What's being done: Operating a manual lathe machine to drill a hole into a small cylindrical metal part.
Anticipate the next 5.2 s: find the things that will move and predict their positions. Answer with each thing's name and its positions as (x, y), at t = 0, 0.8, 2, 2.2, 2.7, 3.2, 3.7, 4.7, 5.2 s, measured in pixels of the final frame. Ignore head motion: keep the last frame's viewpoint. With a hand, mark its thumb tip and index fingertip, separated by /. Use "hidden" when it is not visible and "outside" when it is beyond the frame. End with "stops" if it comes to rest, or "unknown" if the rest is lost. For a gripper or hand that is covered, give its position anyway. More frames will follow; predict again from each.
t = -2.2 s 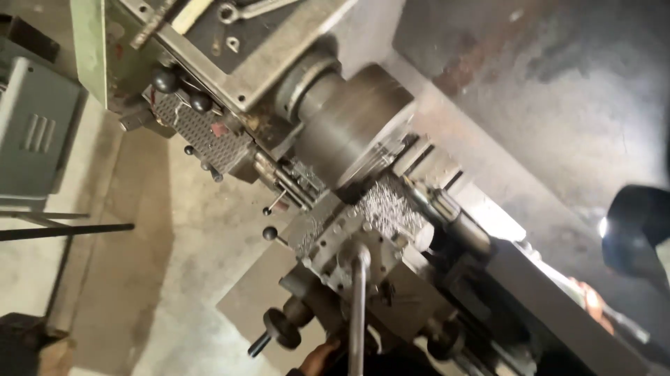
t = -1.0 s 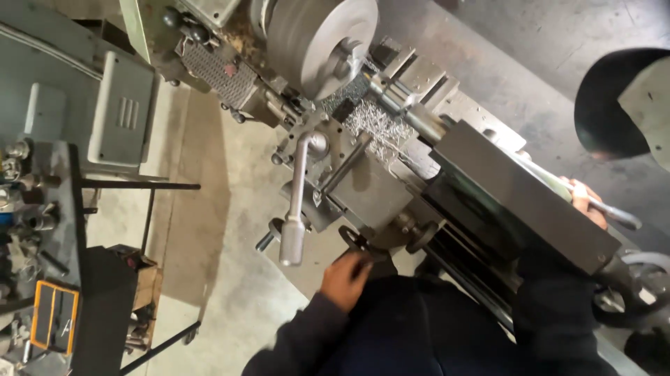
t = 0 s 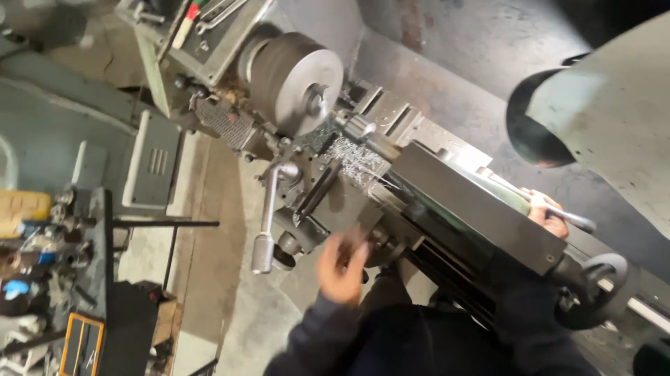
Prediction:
steel tailstock locking lever: (546, 206) (546, 206) (546, 206) (546, 206) (546, 206) (546, 206) (546, 206) (537, 205) (522, 187)
left hand: (360, 242)/(351, 225) (382, 135)/(385, 133) (377, 136)/(382, 131) (376, 134)/(381, 131) (376, 131)/(378, 128) (375, 131)/(379, 128) (375, 130)/(379, 126) (377, 132)/(377, 127) (352, 119)/(377, 122)
right hand: (540, 196)/(535, 191) (545, 199)/(543, 195) (549, 224)/(552, 217) (558, 248)/(562, 239) (571, 271)/(580, 259) (573, 285)/(585, 271) (573, 291)/(586, 277) (536, 207)/(547, 194) (511, 300)/(525, 283)

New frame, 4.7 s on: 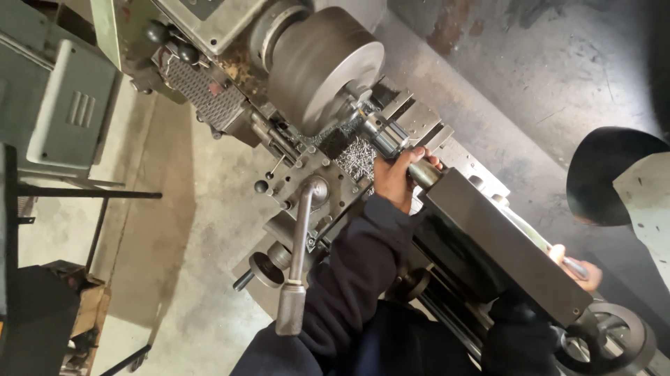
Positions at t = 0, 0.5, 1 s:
small gold center drill: (355, 107) (362, 114) (369, 122)
steel tailstock locking lever: (546, 245) (529, 222) hidden
left hand: (418, 154)/(415, 146) (391, 134)/(417, 141) (394, 140)/(405, 148)
right hand: (545, 248)/(559, 237) (504, 333)/(519, 317) outside

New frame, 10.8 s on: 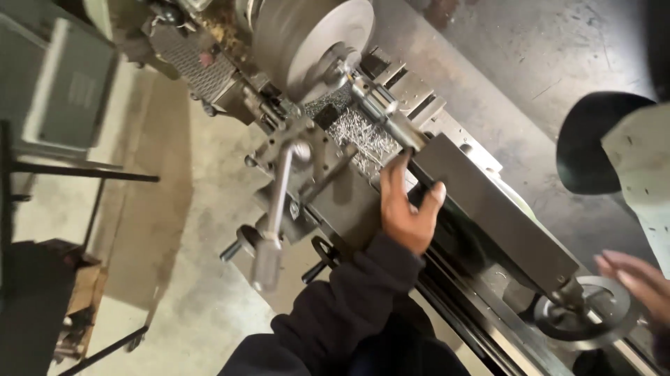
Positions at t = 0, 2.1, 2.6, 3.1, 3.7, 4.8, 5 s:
grey lathe tailstock with drill chuck: (492, 217) hidden (644, 375) stops
left hand: (438, 186)/(409, 151) (241, 166)/(242, 166) (286, 148)/(280, 133) (263, 235)/(264, 227) (330, 253)/(346, 241) (547, 267)/(560, 256) (547, 266)/(555, 255)

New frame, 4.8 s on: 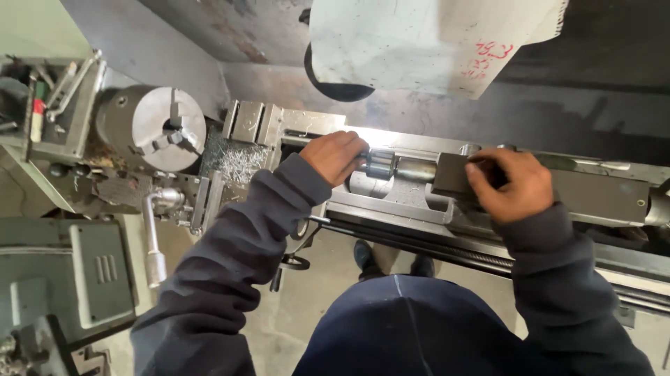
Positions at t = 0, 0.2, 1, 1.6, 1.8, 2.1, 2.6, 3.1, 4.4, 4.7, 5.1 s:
small gold center drill: hidden hidden hidden hidden hidden (287, 307) (212, 349) outside hidden outside outside
T-shaped drill chuck key: hidden hidden (319, 149) (302, 165) (295, 215) (253, 325) outside outside hidden outside outside
left hand: (361, 163)/(363, 150) (366, 163)/(367, 151) (333, 140)/(327, 140) (325, 154)/(309, 157) (317, 210)/(301, 207) (277, 312)/(264, 314) outside outside outside outside outside
right hand: (471, 169)/(476, 156) (466, 170)/(474, 160) (380, 195)/(378, 139) (391, 126)/(393, 112) (370, 160)/(369, 152) (285, 330)/(274, 306) (203, 363)/(202, 356) outside outside outside outside

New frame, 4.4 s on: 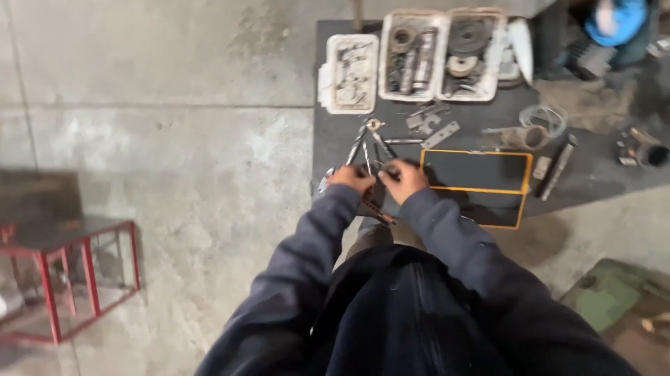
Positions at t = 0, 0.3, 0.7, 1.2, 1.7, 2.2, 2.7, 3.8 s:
long steel twist drill bit: (367, 160) (422, 197) (457, 221) (393, 182) (406, 192) (467, 200) (462, 201) (378, 153)
left hand: (375, 179)/(369, 179) (424, 209)/(424, 212) (450, 218)/(446, 224) (396, 176)/(388, 186) (402, 185)/(404, 188) (451, 183)/(454, 186) (441, 183)/(444, 183) (351, 140)/(355, 143)
right hand: (381, 176)/(384, 171) (433, 214)/(426, 208) (451, 240)/(455, 232) (469, 212)/(473, 206) (461, 207)/(464, 200) (463, 214)/(462, 206) (470, 214)/(461, 215) (476, 209)/(481, 199)

